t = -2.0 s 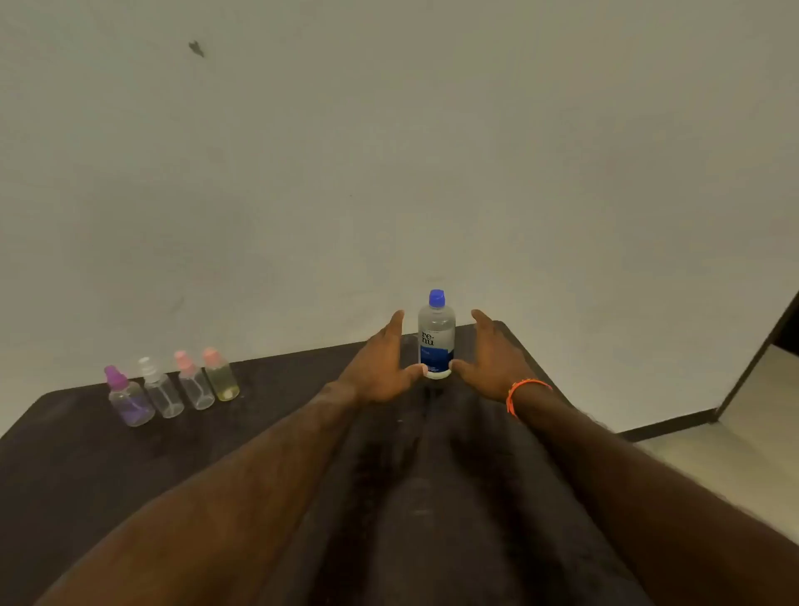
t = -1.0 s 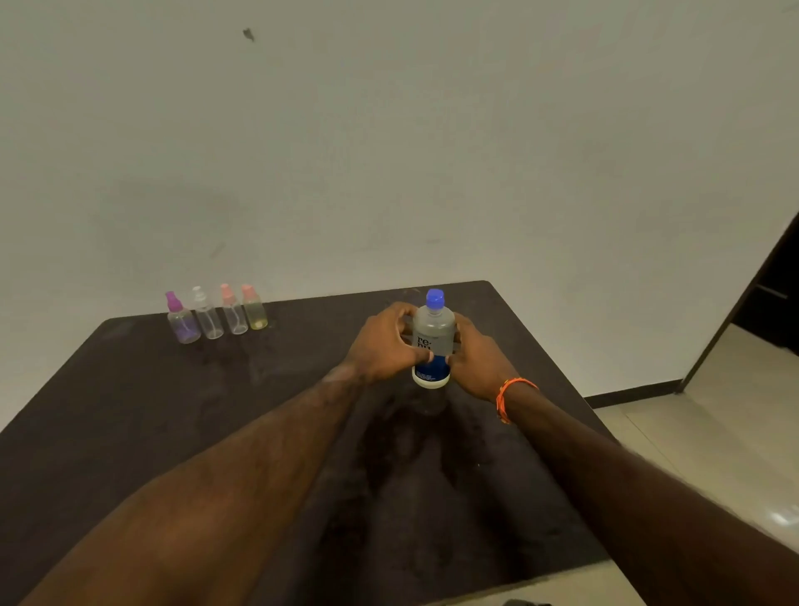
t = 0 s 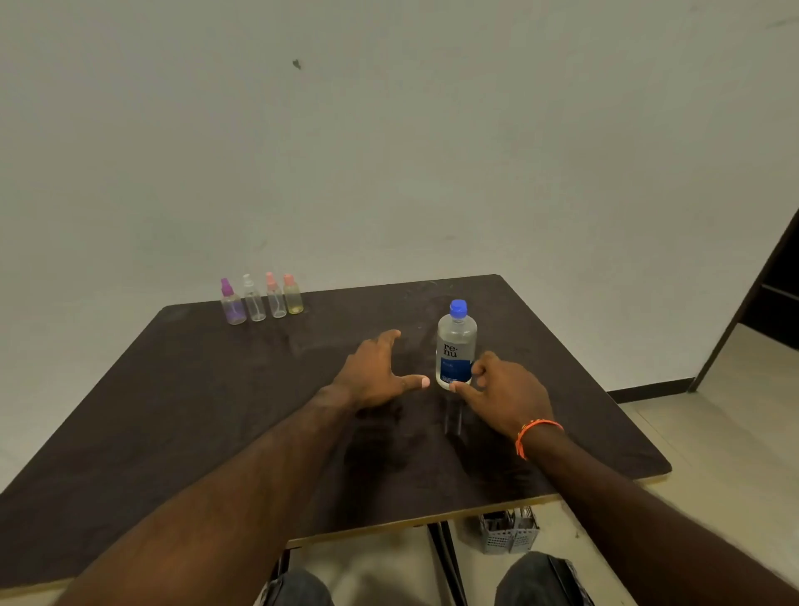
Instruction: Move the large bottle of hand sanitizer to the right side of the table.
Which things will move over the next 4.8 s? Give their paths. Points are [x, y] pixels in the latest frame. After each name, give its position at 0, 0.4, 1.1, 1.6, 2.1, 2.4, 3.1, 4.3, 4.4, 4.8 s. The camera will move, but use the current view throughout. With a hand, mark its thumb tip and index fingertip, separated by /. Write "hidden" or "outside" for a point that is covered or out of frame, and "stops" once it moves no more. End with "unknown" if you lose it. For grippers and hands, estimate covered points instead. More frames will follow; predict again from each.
small purple spray bottle: [232, 305] [232, 305] [232, 305] [237, 303] [240, 321] [235, 356] [222, 401] stops
small clear bottle with white sprayer: [253, 301] [253, 301] [253, 301] [254, 299] [257, 315] [256, 350] [248, 392] stops
small clear bottle: [276, 300] [276, 300] [276, 300] [275, 299] [274, 315] [275, 349] [272, 389] stops
small yellowish bottle: [293, 299] [293, 299] [293, 299] [290, 297] [292, 316] [295, 348] [294, 387] stops
short pink cap: [288, 280] [288, 280] [288, 280] [287, 281] [290, 299] [293, 329] [291, 366] stops
pink spray top with tube: [271, 281] [271, 281] [271, 281] [270, 281] [271, 296] [271, 328] [266, 365] hidden hidden [266, 365]
left hand: [430, 379]/[395, 328] [362, 376]/[322, 325] [240, 322]/[182, 290] [256, 310]/[252, 299] [257, 332]/[257, 325] [254, 366]/[254, 359] [249, 412]/[247, 396] [276, 349]/[243, 305] [322, 353]/[287, 303] [436, 378]/[406, 315]
right hand: [454, 383]/[475, 372] [378, 395]/[393, 362] [273, 315]/[296, 283] [271, 307]/[283, 283] [276, 323]/[278, 310] [276, 358]/[278, 339] [273, 401]/[274, 374] [349, 405]/[350, 362] [375, 398]/[374, 365] [481, 370]/[490, 338]

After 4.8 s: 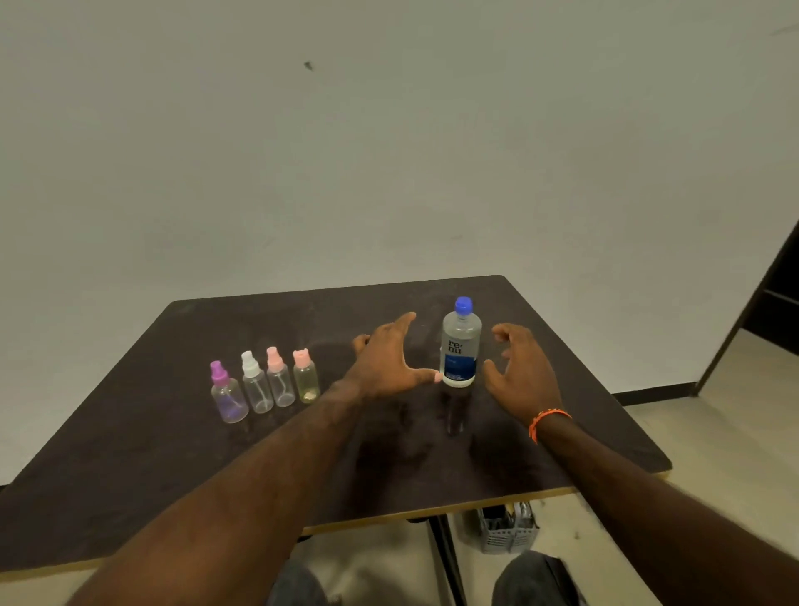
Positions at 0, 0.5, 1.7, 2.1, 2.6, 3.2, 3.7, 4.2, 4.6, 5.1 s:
large clear bottle with blue label: [461, 347] [459, 348] [444, 364] stops
blue bottle cap: [463, 305] [461, 308] [444, 320] stops
left hand: [441, 374]/[412, 311] [469, 367]/[451, 332] [454, 379]/[436, 345] stops
right hand: [485, 366]/[494, 335] [480, 369]/[472, 331] [446, 330]/[431, 307] [447, 333]/[432, 324] [439, 322]/[437, 317] [440, 324]/[437, 315] [450, 327]/[435, 315] [442, 322]/[435, 316] [431, 316]/[448, 315] [444, 329]/[433, 317]

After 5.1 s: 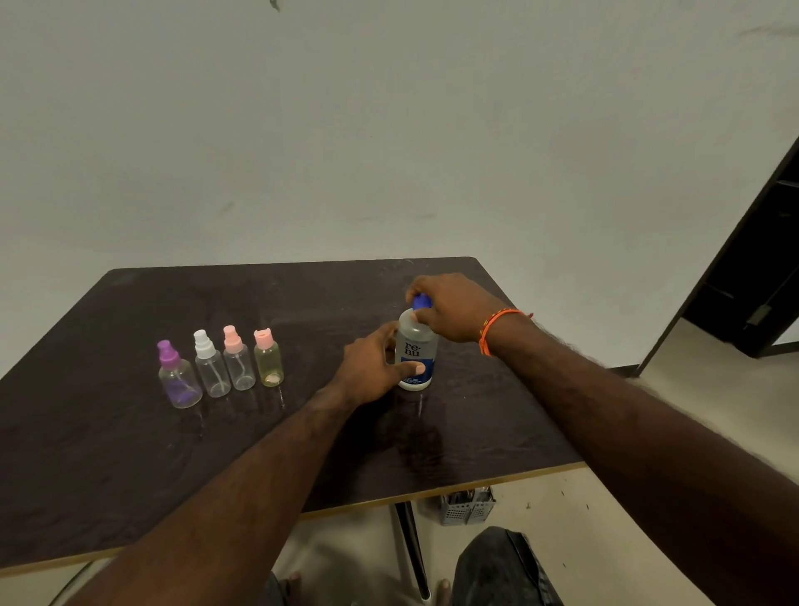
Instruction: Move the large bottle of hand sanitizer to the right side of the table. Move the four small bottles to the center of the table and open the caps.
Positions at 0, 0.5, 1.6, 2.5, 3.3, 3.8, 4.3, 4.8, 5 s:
large clear bottle with blue label: [417, 350] [424, 342] [472, 304] stops
blue bottle cap: [422, 302] [478, 328] [514, 367] stops
small yellowish bottle: [268, 364] [268, 364] [268, 364] [268, 364] [351, 385] [358, 388] stops
short pink cap: [263, 337] [263, 337] [263, 337] [263, 337] [350, 359] stops
left hand: [424, 368]/[408, 327] [430, 360]/[410, 322] [477, 327]/[443, 289] [262, 346]/[257, 324] [337, 381]/[347, 340] [366, 396]/[358, 374] [366, 392]/[359, 362] [366, 393]/[359, 364] [366, 394]/[359, 373]
right hand: [419, 312]/[408, 299] [474, 339]/[472, 323] [495, 369]/[520, 353] [282, 379]/[296, 334] [343, 388]/[354, 361] [352, 369]/[360, 359] [362, 361]/[350, 352] [361, 361]/[347, 357] [349, 363]/[344, 345]

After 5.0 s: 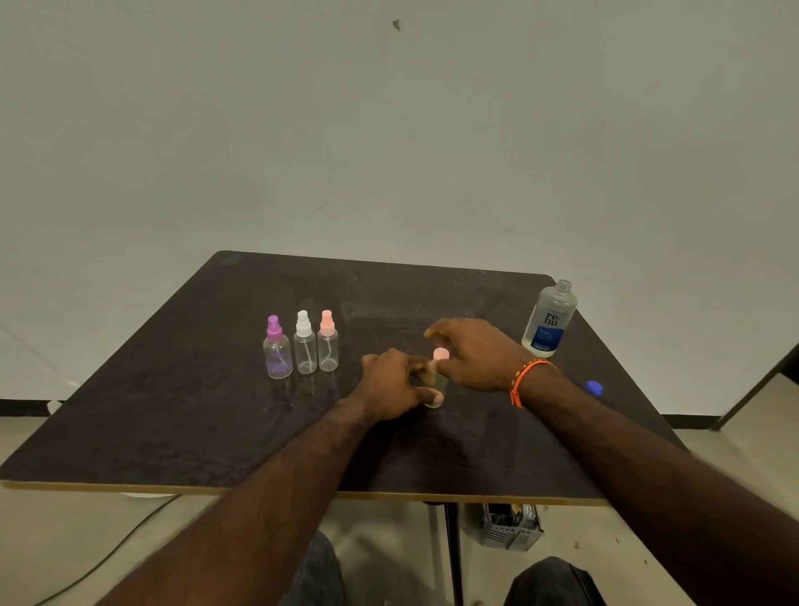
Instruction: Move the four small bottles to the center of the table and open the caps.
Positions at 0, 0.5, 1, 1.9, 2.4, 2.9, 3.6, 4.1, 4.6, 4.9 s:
small yellowish bottle: [436, 385] [436, 386] [435, 385] [436, 384] [438, 383] [436, 380] [441, 328] stops
short pink cap: [441, 356] [441, 355] [441, 352] [447, 353] [547, 379] [548, 382] stops
left hand: [442, 392]/[436, 372] [442, 391]/[437, 369] [440, 391]/[435, 371] [440, 392]/[434, 366] [441, 391]/[435, 378] [439, 390]/[431, 380] [435, 340]/[442, 322] [414, 325]/[416, 299] [335, 322]/[326, 312] [342, 324]/[340, 322]
right hand: [434, 359]/[429, 342] [433, 356]/[431, 338] [433, 355]/[436, 342] [453, 357]/[434, 341] [546, 380]/[545, 374] [507, 372]/[516, 350] [440, 343]/[442, 327] [448, 333]/[446, 317] [347, 357]/[356, 316] [340, 352]/[344, 334]

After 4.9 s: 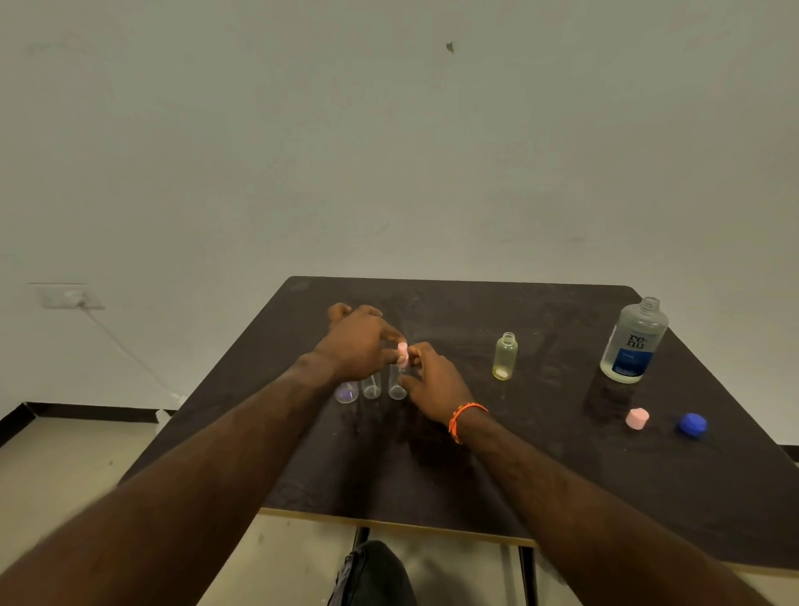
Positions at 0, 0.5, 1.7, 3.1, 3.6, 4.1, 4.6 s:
small clear bottle: [398, 379] [474, 417] [486, 419] [486, 419] [485, 419] [490, 417] [501, 412]
pink spray top with tube: [402, 354] [478, 388] [493, 389] [494, 385] [496, 387] [613, 369] [672, 435]
left hand: [404, 351]/[402, 348] [479, 389]/[480, 385] [489, 417]/[486, 409] [489, 421]/[487, 410] [490, 423]/[487, 411] [495, 427]/[491, 411] [503, 424]/[503, 396]
right hand: [403, 378]/[406, 360] [477, 417]/[481, 396] [479, 392]/[485, 376] [483, 394]/[489, 386] [485, 390]/[489, 388] [596, 369]/[602, 375] [661, 431]/[683, 431]

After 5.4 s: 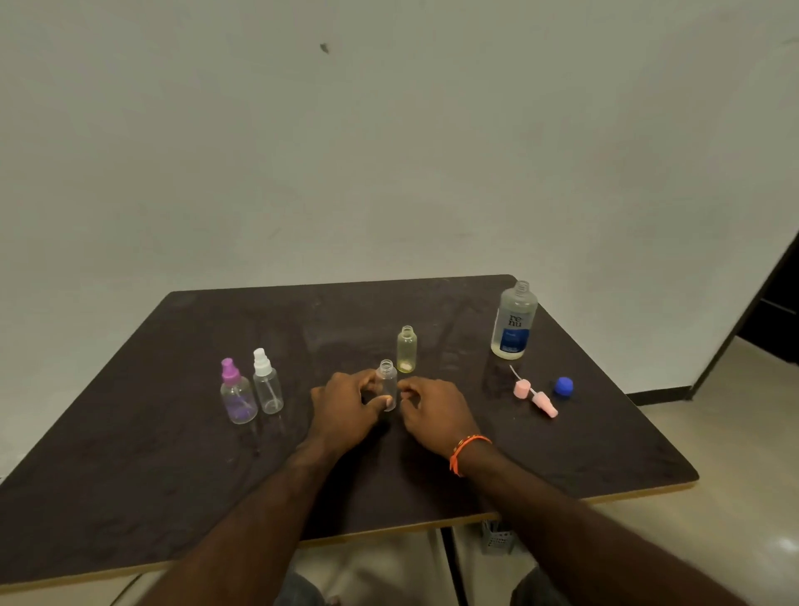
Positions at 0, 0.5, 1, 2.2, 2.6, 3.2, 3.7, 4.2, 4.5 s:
small clear bottle with white sprayer: [267, 386] [267, 386] [267, 386] [323, 400] [360, 409] stops
small clear bottle: [387, 386] [375, 349] stops
left hand: [387, 395]/[384, 385] [375, 363]/[375, 353] [363, 361]/[355, 325] [322, 367]/[327, 360] [369, 398]/[367, 379] [367, 415]/[373, 392] [366, 412]/[368, 388] [366, 415]/[369, 395] [366, 416]/[369, 396]
right hand: [406, 397]/[399, 394] [386, 377]/[382, 375] [384, 382]/[374, 369] [327, 403]/[327, 376] [361, 408]/[364, 370] [346, 389]/[359, 385] [362, 387]/[355, 384] [362, 391]/[354, 390] [347, 386]/[359, 380]

